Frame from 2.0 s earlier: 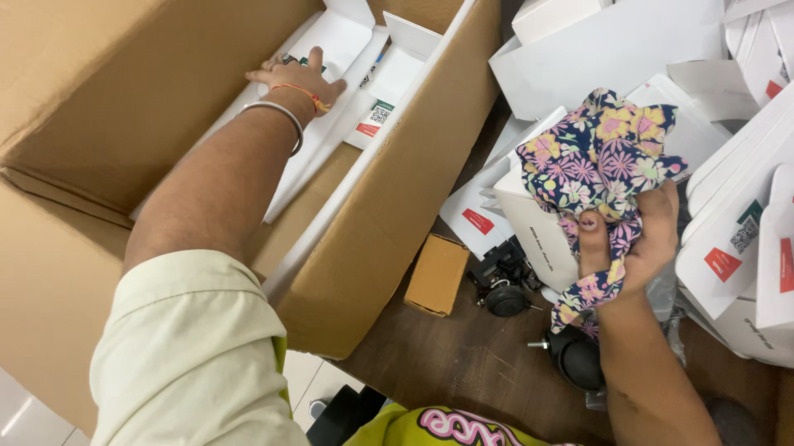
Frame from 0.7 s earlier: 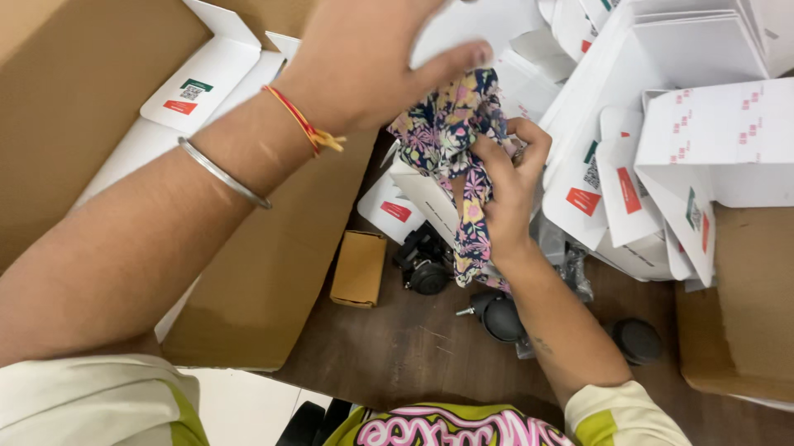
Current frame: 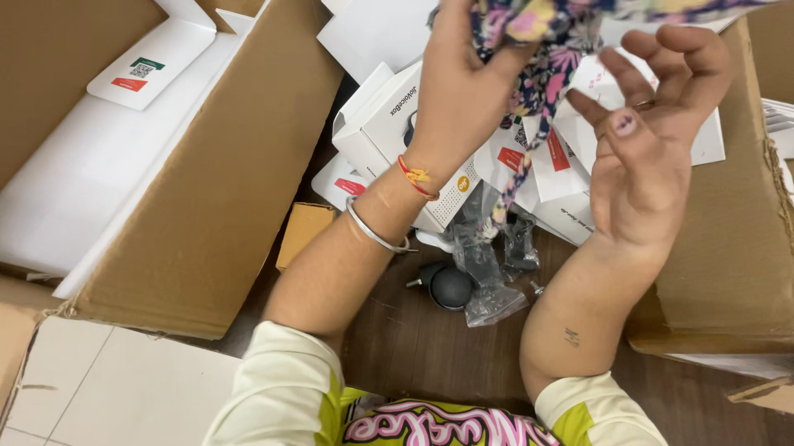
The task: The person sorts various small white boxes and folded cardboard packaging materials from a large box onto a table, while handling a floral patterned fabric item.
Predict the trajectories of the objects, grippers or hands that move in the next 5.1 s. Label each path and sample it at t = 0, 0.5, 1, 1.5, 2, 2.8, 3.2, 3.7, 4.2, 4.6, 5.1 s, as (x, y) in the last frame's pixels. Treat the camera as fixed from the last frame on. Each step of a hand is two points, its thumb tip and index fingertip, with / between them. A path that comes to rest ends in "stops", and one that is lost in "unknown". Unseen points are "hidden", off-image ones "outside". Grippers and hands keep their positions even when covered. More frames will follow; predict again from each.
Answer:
navy floral cloth: (546, 43) (595, 87) (531, 81) (432, 37) (520, 138) outside (531, 73) (517, 55) (380, 91) (453, 32) outside
white folded QR code stand: (608, 93) (608, 93) (608, 93) (608, 93) (608, 93) (618, 125) (494, 120) (466, 113) outside (449, 57) (456, 43)
left hand: (531, 52)/outside (513, 183)/(565, 65) (530, 113)/(484, 28) (446, 67)/(408, 32) (490, 105)/(505, 73) (583, 135)/(572, 70) (464, 58)/(450, 39) (401, 59)/(429, 20) (341, 26)/outside (394, 37)/(458, 9) outside
right hand: (627, 133)/(671, 50) (555, 124)/(588, 72) (510, 173)/(568, 60) (463, 189)/(468, 156) (574, 94)/(570, 67) (730, 121)/outside (523, 135)/(567, 62) (538, 101)/(527, 41) (457, 146)/(412, 98) (496, 122)/(473, 54) (485, 81)/(449, 0)

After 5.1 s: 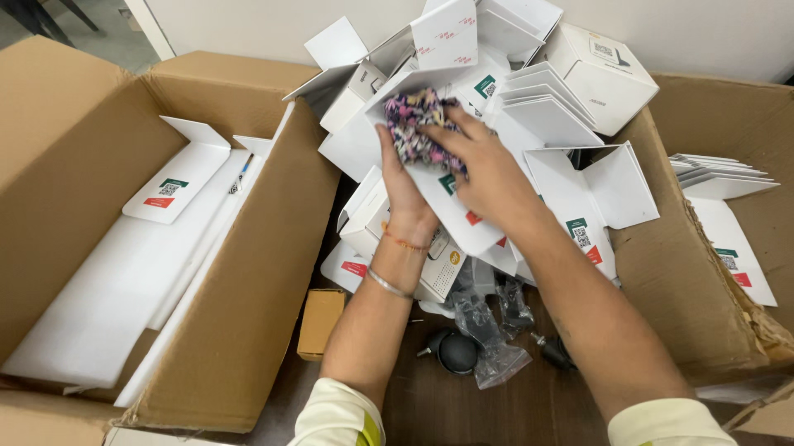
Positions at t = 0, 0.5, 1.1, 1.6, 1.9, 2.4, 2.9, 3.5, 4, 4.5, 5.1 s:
navy floral cloth: (424, 126) (440, 164) (384, 102) (420, 170) (449, 198) (423, 184) (174, 182) (173, 198) (178, 207) (211, 193) (219, 195)
white folded QR code stand: (434, 155) (427, 151) (418, 144) (420, 153) (427, 149) (420, 122) (219, 129) (164, 171) (181, 155) (163, 161) (177, 162)
left hand: (379, 127)/(424, 104) (372, 101)/(433, 91) (361, 114)/(408, 98) (367, 109)/(431, 96) (368, 115)/(430, 97) (381, 91)/(404, 103) (162, 157)/(170, 151) (147, 170)/(153, 172) (189, 180)/(170, 162) (181, 224)/(170, 168) (201, 202)/(178, 190)
right hand: (460, 177)/(425, 130) (490, 224)/(450, 195) (424, 131)/(390, 104) (462, 219)/(434, 199) (463, 252)/(469, 218) (435, 210)/(434, 206) (181, 205)/(178, 201) (210, 209)/(202, 198) (220, 211)/(220, 205) (233, 186)/(241, 183) (238, 187)/(245, 183)

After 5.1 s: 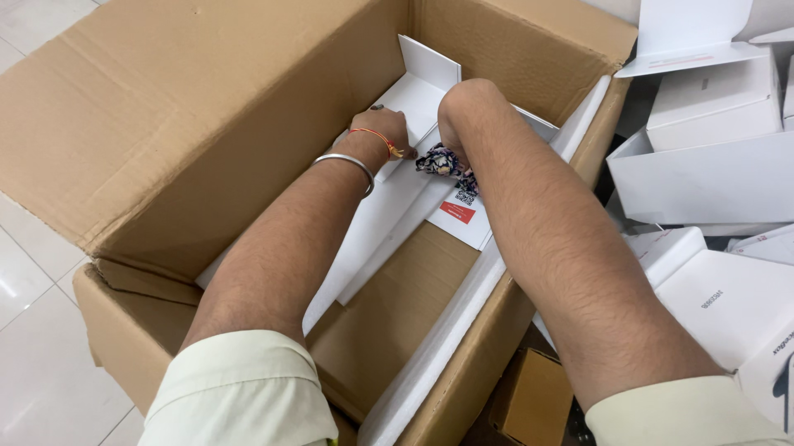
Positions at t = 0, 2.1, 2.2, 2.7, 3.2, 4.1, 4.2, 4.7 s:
navy floral cloth: (444, 165) outside outside outside outside outside outside outside
white folded QR code stand: (407, 105) (399, 135) stops
left hand: (414, 160)/(393, 136) outside outside outside outside outside outside outside
right hand: (472, 165)/(477, 159) outside outside unknown

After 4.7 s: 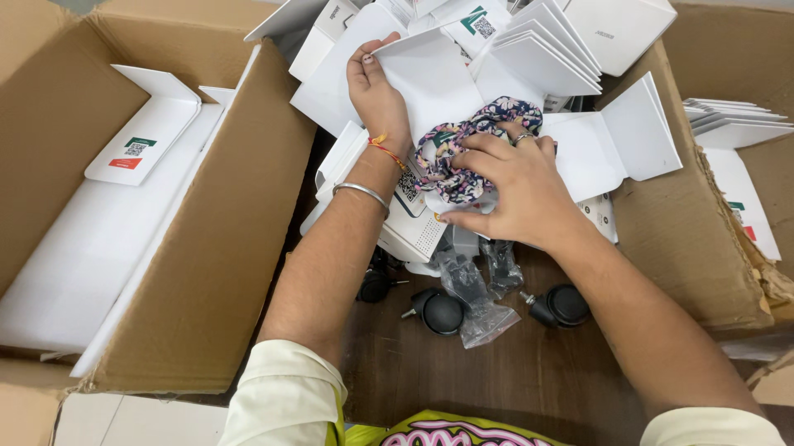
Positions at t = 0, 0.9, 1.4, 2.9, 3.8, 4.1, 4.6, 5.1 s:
navy floral cloth: (469, 151) (617, 37) (602, 32) (487, 12) (160, 101) (183, 165) (187, 173) (178, 151)
white folded QR code stand: (440, 105) (449, 55) (468, 36) (371, 25) (43, 59) (94, 100) (106, 122) (119, 110)
left hand: (366, 57)/(381, 45) (342, 52)/(373, 34) (363, 36)/(395, 50) (308, 39)/(388, 33) (127, 127)/(5, 7) (123, 184)/(84, 106) (131, 193)/(99, 146) (151, 177)/(128, 147)
right hand: (458, 220)/(460, 169) (573, 42)/outside outside (493, 49)/(507, 36) (72, 42)/(114, 69) (122, 149)/(173, 143) (169, 178)/(195, 157) (175, 138)/(171, 128)

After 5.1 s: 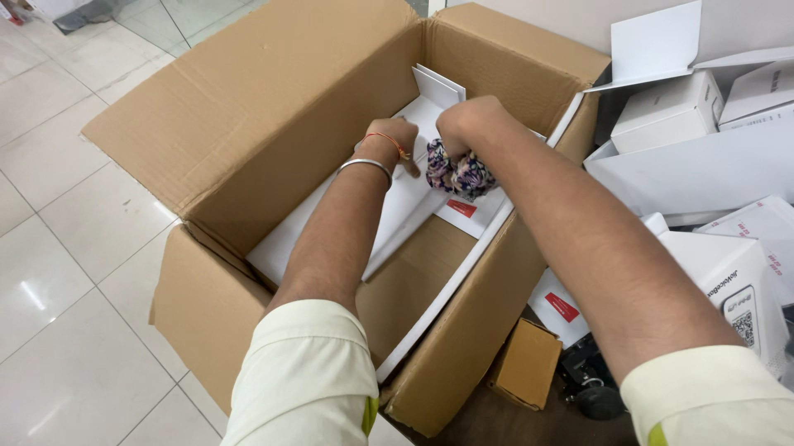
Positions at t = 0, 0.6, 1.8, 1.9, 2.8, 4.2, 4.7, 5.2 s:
navy floral cloth: (457, 171) (441, 169) (415, 75) (416, 69) (401, 97) hidden outside outside
white folded QR code stand: (419, 118) (421, 117) (461, 175) stops
left hand: (411, 179)/(402, 146) (377, 170)/(410, 146) (431, 84)/(433, 86) (435, 87)/(434, 84) (394, 64)/(412, 73) (567, 179)/(600, 106) outside outside
right hand: (463, 160)/(459, 148) (454, 148)/(430, 145) (424, 98)/(397, 33) (425, 92)/(406, 38) (409, 139)/(400, 26) unknown

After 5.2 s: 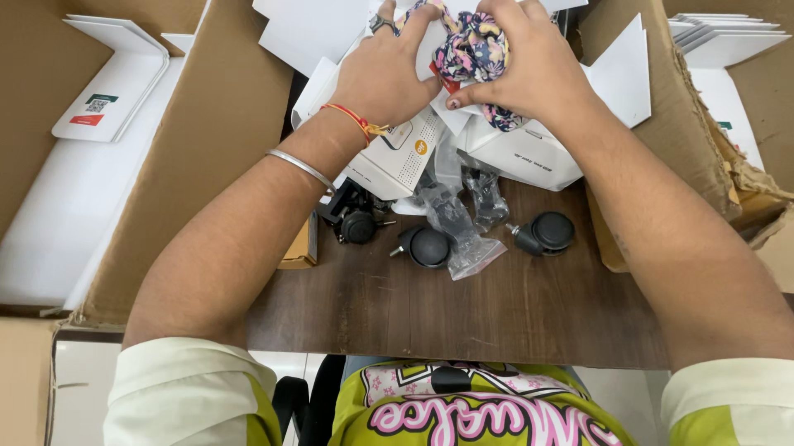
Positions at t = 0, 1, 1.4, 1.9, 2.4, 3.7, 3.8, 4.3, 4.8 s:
navy floral cloth: (474, 56) (529, 57) (595, 140) (634, 135) (600, 136) (548, 61) (549, 58) (535, 76) (550, 10)
white folded QR code stand: (577, 93) (577, 93) (577, 93) (556, 97) (551, 104) (515, 86) (519, 85) (527, 77) outside
left hand: (436, 86)/(432, 6) (484, 46)/(481, 32) (553, 113)/(576, 83) (506, 132)/(521, 78) (509, 137)/(521, 97) (451, 107)/(463, 95) (459, 105)/(472, 92) (467, 71)/(477, 21) (434, 10)/(465, 7)
right hand: (456, 101)/(481, 9) (498, 68)/(548, 7) (561, 148)/(610, 103) (612, 141)/(668, 106) (582, 142)/(628, 112) (533, 74)/(575, 28) (524, 75)/(571, 24) (523, 117)/(532, 57) outside

